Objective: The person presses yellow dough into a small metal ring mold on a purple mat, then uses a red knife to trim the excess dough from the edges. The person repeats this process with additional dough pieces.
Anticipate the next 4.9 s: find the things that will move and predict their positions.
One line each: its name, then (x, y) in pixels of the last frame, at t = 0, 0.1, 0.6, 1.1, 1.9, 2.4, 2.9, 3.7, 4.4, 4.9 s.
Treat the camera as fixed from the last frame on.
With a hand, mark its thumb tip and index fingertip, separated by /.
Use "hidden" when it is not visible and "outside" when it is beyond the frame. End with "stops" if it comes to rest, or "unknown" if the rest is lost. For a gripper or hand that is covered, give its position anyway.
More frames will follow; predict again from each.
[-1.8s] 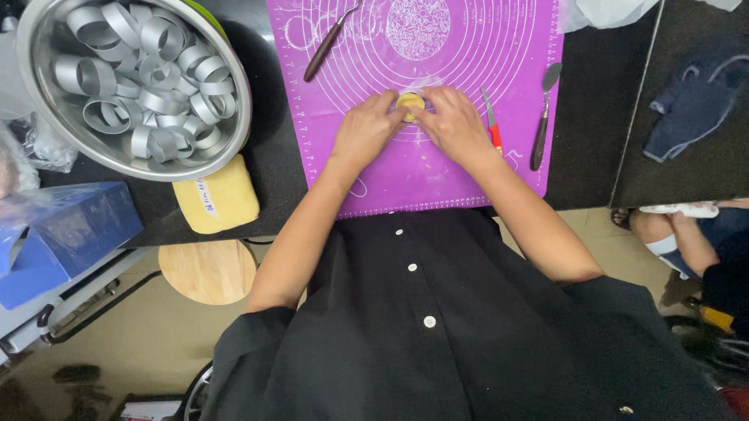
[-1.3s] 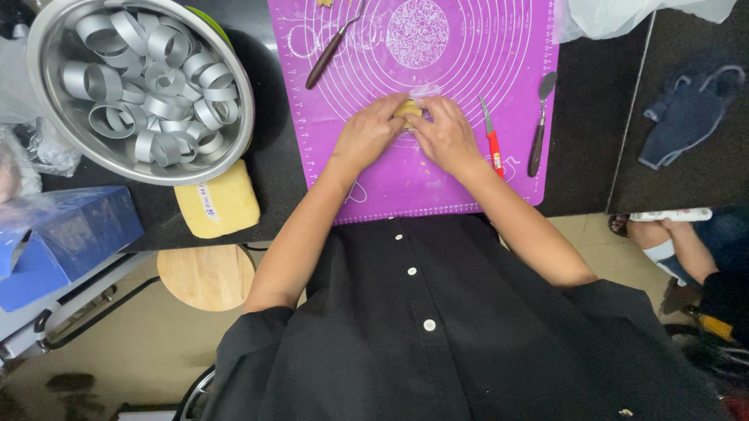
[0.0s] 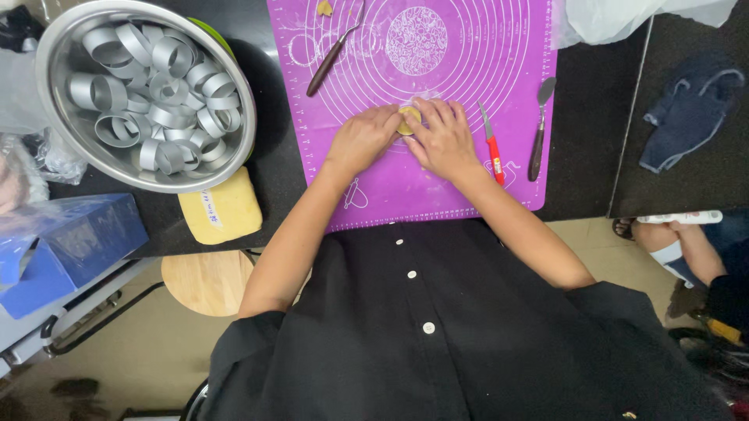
left hand: (396, 132)/(396, 116) (396, 130)/(395, 114) (400, 118)/(392, 111) (397, 114)/(393, 109) (400, 120)/(392, 111) (399, 132)/(391, 112) (396, 141)/(399, 107) (413, 137)/(393, 80) (403, 144)/(403, 104) (397, 135)/(398, 124)
right hand: (408, 140)/(407, 112) (408, 140)/(407, 112) (411, 121)/(413, 109) (410, 118)/(413, 113) (408, 119)/(411, 109) (409, 121)/(410, 105) (412, 145)/(410, 123) (408, 154)/(409, 134) (417, 136)/(423, 120) (422, 127)/(414, 117)

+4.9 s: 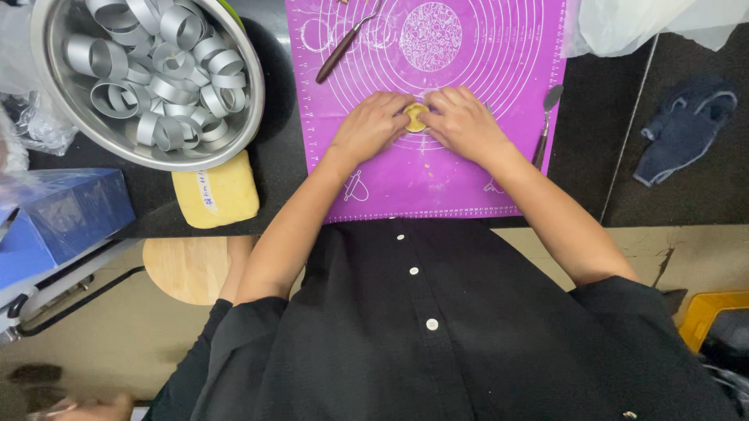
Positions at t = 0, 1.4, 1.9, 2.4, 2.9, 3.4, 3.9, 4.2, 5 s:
left hand: (405, 132)/(406, 121) (410, 133)/(411, 117) (407, 140)/(404, 108) (410, 116)/(403, 106) (409, 113)/(404, 105) (410, 112)/(408, 105) (408, 117)/(404, 107) (405, 116)/(403, 108) (406, 110)/(404, 106)
right hand: (431, 125)/(424, 115) (421, 136)/(419, 126) (427, 127)/(435, 110) (422, 119)/(428, 107) (425, 117)/(431, 113) (424, 117)/(433, 115) (420, 114)/(430, 110) (419, 111)/(429, 111) (423, 144)/(428, 127)

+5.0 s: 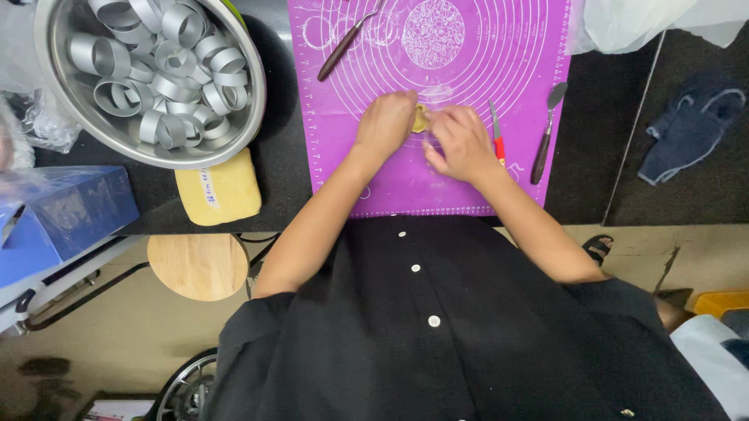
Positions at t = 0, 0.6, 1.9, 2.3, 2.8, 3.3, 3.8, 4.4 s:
left hand: (408, 108)/(406, 104) (413, 112)/(407, 105) (418, 131)/(418, 101) stops
right hand: (425, 143)/(429, 126) (425, 113)/(431, 97) (418, 147)/(419, 117) (418, 149)/(417, 122) (416, 150)/(416, 125) (415, 150)/(415, 124) (420, 142)/(424, 123) (416, 143)/(423, 122)

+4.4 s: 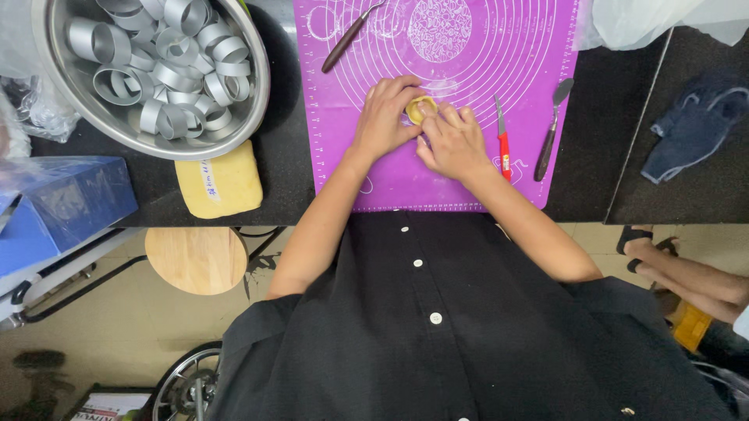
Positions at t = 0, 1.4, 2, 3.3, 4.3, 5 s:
left hand: (421, 126)/(423, 94) (426, 124)/(421, 95) (426, 124)/(422, 94) (413, 131)/(419, 106) (419, 126)/(422, 115) (420, 128)/(421, 114)
right hand: (420, 139)/(427, 117) (430, 137)/(427, 122) (428, 136)/(428, 113) (429, 135)/(428, 105) (430, 123)/(424, 100) (436, 119)/(423, 95)

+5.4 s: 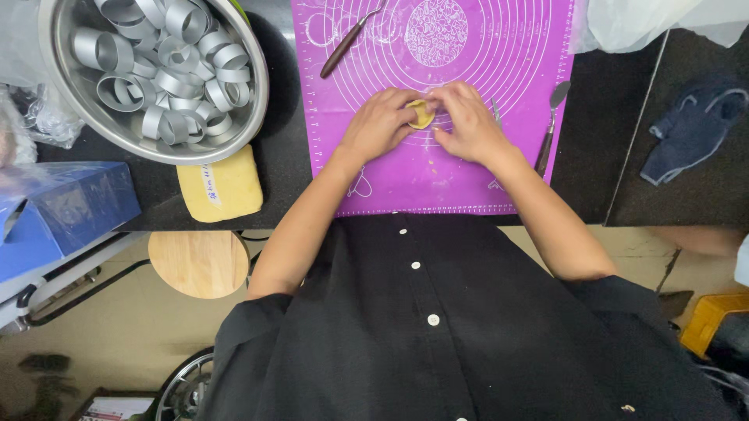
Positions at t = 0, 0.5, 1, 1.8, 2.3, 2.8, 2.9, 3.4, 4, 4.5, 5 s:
left hand: (415, 133)/(418, 119) (416, 131)/(423, 113) (414, 127)/(415, 113) (410, 116)/(402, 101) (407, 108)/(402, 100) (408, 109)/(402, 101) (407, 109)/(403, 100) (405, 108)/(402, 102) (410, 110)/(401, 101) (407, 107)/(405, 99) (411, 107)/(413, 100)
right hand: (437, 129)/(428, 98) (423, 130)/(423, 107) (415, 131)/(422, 110) (419, 116)/(432, 101) stops

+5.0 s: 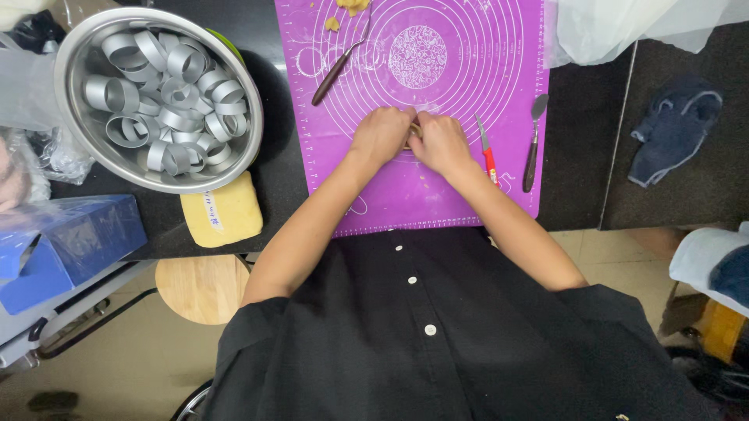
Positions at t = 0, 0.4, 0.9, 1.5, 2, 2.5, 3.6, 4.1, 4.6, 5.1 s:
left hand: (404, 129)/(406, 121) (405, 126)/(406, 121) (395, 130)/(395, 124) (401, 135)/(392, 126) (401, 132)/(394, 123) (402, 150)/(403, 145) (409, 154)/(404, 99) stops
right hand: (415, 134)/(420, 127) (414, 134)/(421, 128) (411, 131)/(420, 127) (407, 130)/(412, 125) (407, 132)/(411, 121) (420, 149)/(419, 142) (412, 168)/(412, 140) (409, 167)/(407, 134) (410, 163)/(408, 132) (413, 159)/(415, 132)

